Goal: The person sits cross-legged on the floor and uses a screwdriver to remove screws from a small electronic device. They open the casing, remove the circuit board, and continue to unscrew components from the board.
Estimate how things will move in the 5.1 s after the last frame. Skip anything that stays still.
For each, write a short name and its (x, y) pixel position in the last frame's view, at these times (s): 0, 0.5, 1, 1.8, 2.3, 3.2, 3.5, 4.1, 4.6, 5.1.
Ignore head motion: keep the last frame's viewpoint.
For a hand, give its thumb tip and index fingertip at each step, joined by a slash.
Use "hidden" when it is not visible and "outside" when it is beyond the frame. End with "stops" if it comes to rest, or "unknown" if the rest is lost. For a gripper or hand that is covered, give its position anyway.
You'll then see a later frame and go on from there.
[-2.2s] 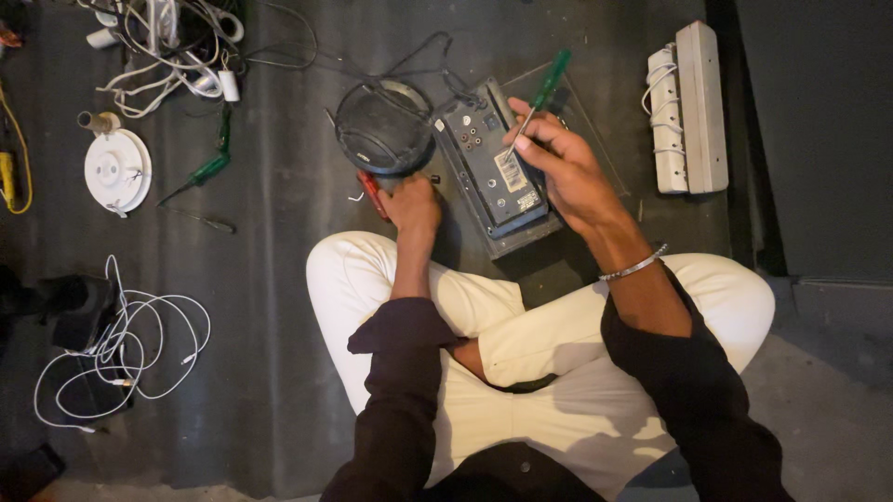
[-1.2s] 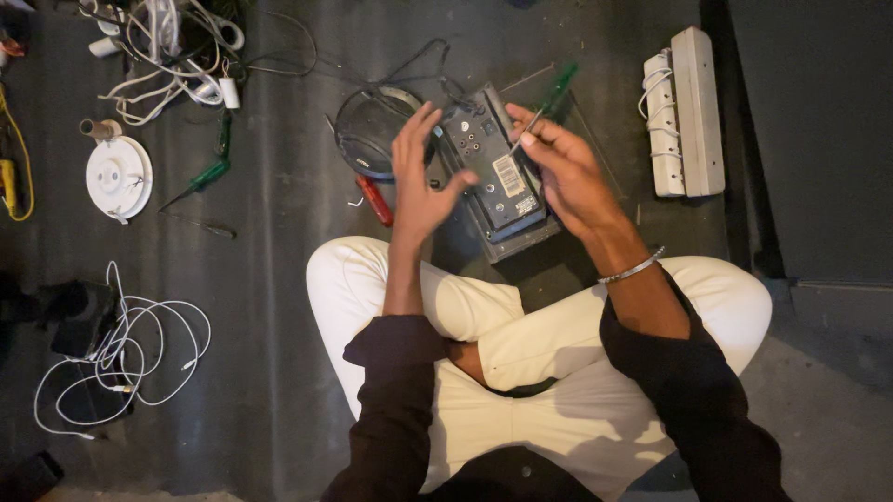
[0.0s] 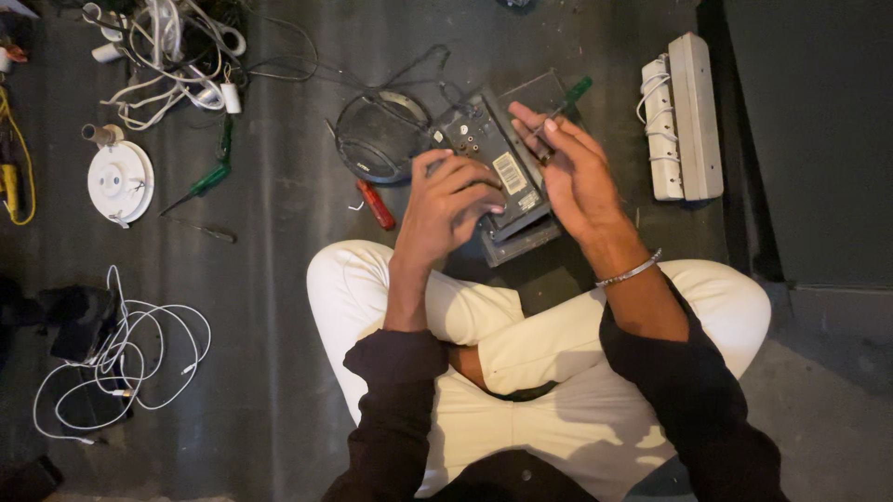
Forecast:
green-handled screwdriver: (557, 110) (566, 109) (560, 110) (577, 106) (594, 97) (566, 102) (574, 96) (593, 87) (630, 79) (649, 68)
black device panel with attached circuit board: (490, 165) (488, 158) (481, 154) (482, 146) (517, 143) (514, 151) (521, 157) (531, 155) (538, 152) (551, 147)
left hand: (494, 211)/(496, 204) (473, 201)/(485, 190) (493, 238)/(480, 174) (484, 179)/(474, 169) (520, 198)/(533, 187) (563, 255)/(566, 241) (528, 223)/(514, 216) (479, 168)/(474, 160) (474, 167)/(473, 164) (497, 179)/(492, 131)
right hand: (552, 125)/(535, 122) (554, 122)/(535, 126) (560, 122)/(543, 123) (574, 115)/(559, 113) (564, 119)/(551, 115) (533, 145)/(524, 141) (540, 131)/(531, 126) (562, 124)/(554, 112) (584, 114)/(577, 107) (602, 102)/(598, 101)

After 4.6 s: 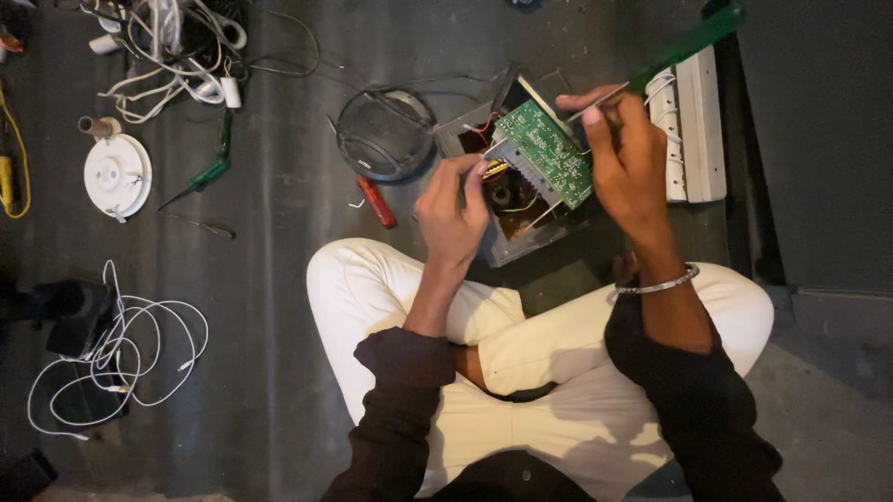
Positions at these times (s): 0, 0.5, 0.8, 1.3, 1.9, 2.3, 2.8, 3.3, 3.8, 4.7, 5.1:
green-handled screwdriver: (639, 78) (658, 67) (646, 70) (671, 60) (719, 66) (719, 74) (714, 75) (699, 76) (693, 68) stops
black device panel with attached circuit board: (544, 151) (556, 146) (560, 140) (565, 135) (568, 128) (569, 128) (576, 134) (580, 137) (570, 145) stops
left hand: (478, 165)/(477, 162) (502, 177)/(498, 129) (524, 195)/(506, 123) (542, 200)/(543, 138) (555, 201)/(543, 136) (550, 198)/(505, 140) (544, 193)/(512, 153) (550, 181)/(503, 134) (532, 171)/(489, 129) (505, 151)/(504, 134) (507, 149)/(503, 135)
right hand: (591, 113)/(584, 106) (609, 101)/(606, 100) (605, 105)/(596, 105) (619, 100)/(612, 95) (649, 87)/(644, 85) (652, 90)/(649, 92) (660, 86)/(651, 98) (668, 84)/(651, 99) (659, 87)/(642, 96) (652, 91)/(636, 104) (647, 93)/(632, 108)

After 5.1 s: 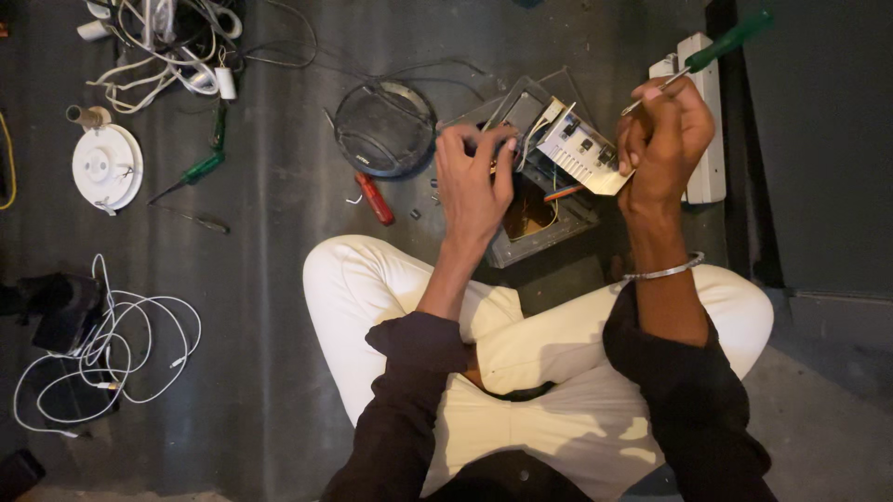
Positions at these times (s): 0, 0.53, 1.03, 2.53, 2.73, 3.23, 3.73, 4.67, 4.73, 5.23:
left hand: (510, 144)/(506, 130) (499, 143)/(496, 138) (485, 136)/(490, 127) (500, 134)/(500, 131) (499, 133)/(498, 133) (503, 136)/(499, 135) (503, 134)/(498, 134) (506, 143)/(504, 135) (509, 145)/(505, 130) (479, 155)/(461, 116)

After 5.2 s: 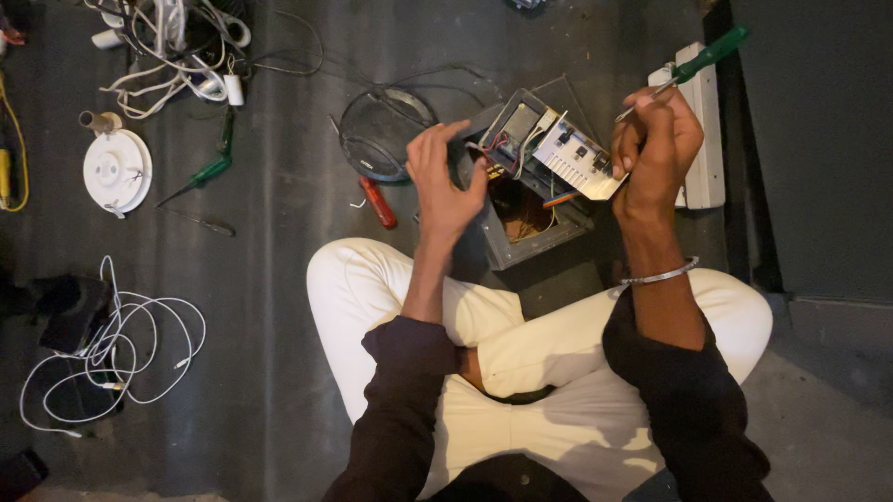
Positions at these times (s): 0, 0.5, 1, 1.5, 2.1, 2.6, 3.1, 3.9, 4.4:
green-handled screwdriver: (679, 75) (680, 75) (689, 77) (693, 77) (692, 79) (692, 81) (688, 77) (604, 106) (584, 111)
left hand: (481, 161)/(463, 123) (492, 170)/(499, 150) (477, 181)/(504, 160) (500, 182)/(512, 169) (549, 190)/(507, 112) (552, 187)/(530, 113) (547, 180)/(536, 121) (532, 162)/(520, 131) (529, 170)/(517, 129)
right hand: (645, 98)/(628, 111) (646, 98)/(629, 110) (655, 98)/(638, 111) (661, 96)/(645, 107) (674, 91)/(650, 103) (672, 93)/(650, 103) (658, 95)/(641, 108) (570, 132)/(573, 122) (568, 139)/(564, 123)

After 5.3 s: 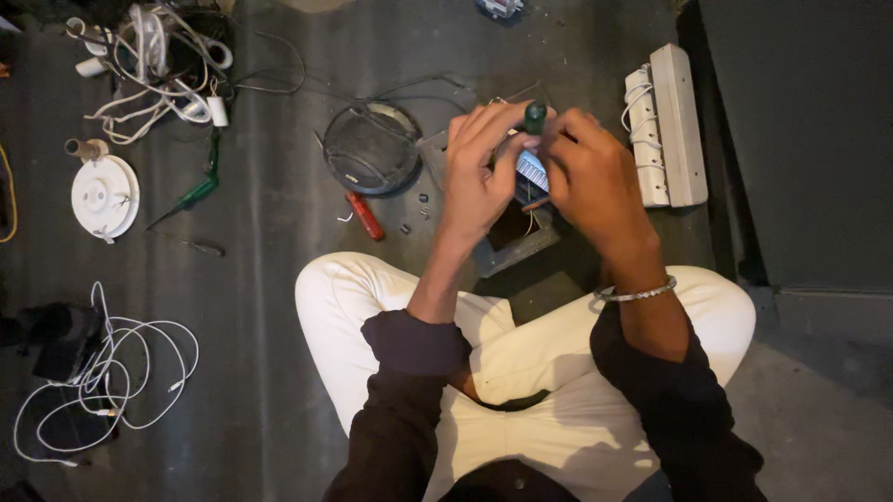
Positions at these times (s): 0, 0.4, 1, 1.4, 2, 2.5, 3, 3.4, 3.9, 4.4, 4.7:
green-handled screwdriver: (534, 123) (514, 132) (532, 137) (529, 133) (518, 139) (522, 137) (513, 132) (523, 130) (531, 125) (518, 136) (522, 128)
left hand: (528, 136)/(540, 109) (505, 144)/(516, 121) (524, 148)/(519, 131) (523, 143)/(517, 130) (539, 128)/(506, 143) (518, 155)/(523, 103) (547, 132)/(496, 125) (515, 149)/(523, 102) (537, 142)/(520, 94) (545, 145)/(510, 128) (514, 136)/(513, 87)
right hand: (547, 151)/(540, 143) (549, 130)/(540, 109) (539, 143)/(540, 129) (542, 149)/(538, 137) (542, 143)/(541, 132) (533, 150)/(539, 134) (534, 152)/(537, 137) (529, 143)/(532, 124) (535, 144)/(537, 128) (530, 148)/(534, 131) (527, 148)/(532, 133)

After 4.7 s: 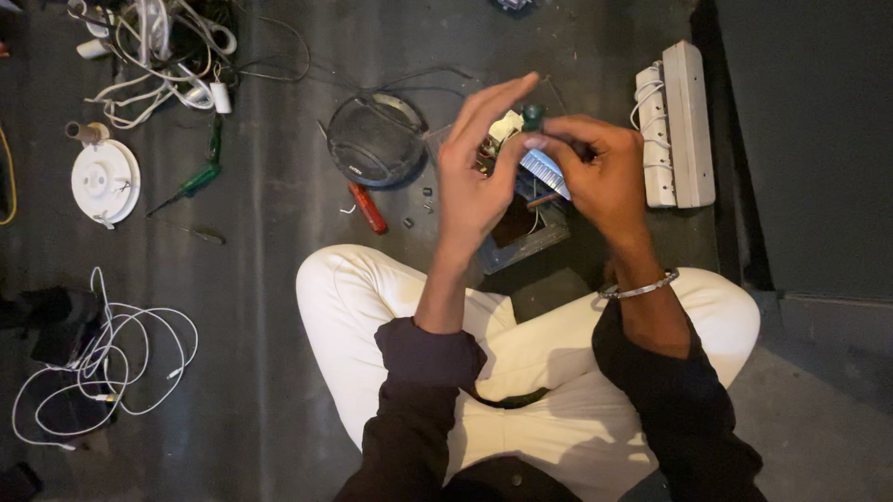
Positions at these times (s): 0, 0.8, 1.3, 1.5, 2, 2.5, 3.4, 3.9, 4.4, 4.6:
green-handled screwdriver: (532, 123) (534, 121) (537, 123) (535, 124) (536, 118) (535, 115) (559, 111) (568, 105) (575, 101) (575, 102)
left hand: (525, 131)/(526, 80) (522, 140)/(533, 82) (540, 140)/(533, 90) (533, 133)/(541, 93) (538, 133)/(538, 89) (536, 133)/(533, 86) (535, 161)/(526, 148) (535, 148)/(526, 144) (536, 145)/(530, 137) (533, 145)/(530, 131)
right hand: (537, 143)/(542, 128) (549, 140)/(545, 124) (547, 139)/(546, 124) (543, 142)/(546, 121) (551, 137)/(547, 118) (546, 139)/(550, 123) (550, 122)/(548, 112) (558, 118)/(562, 107) stops

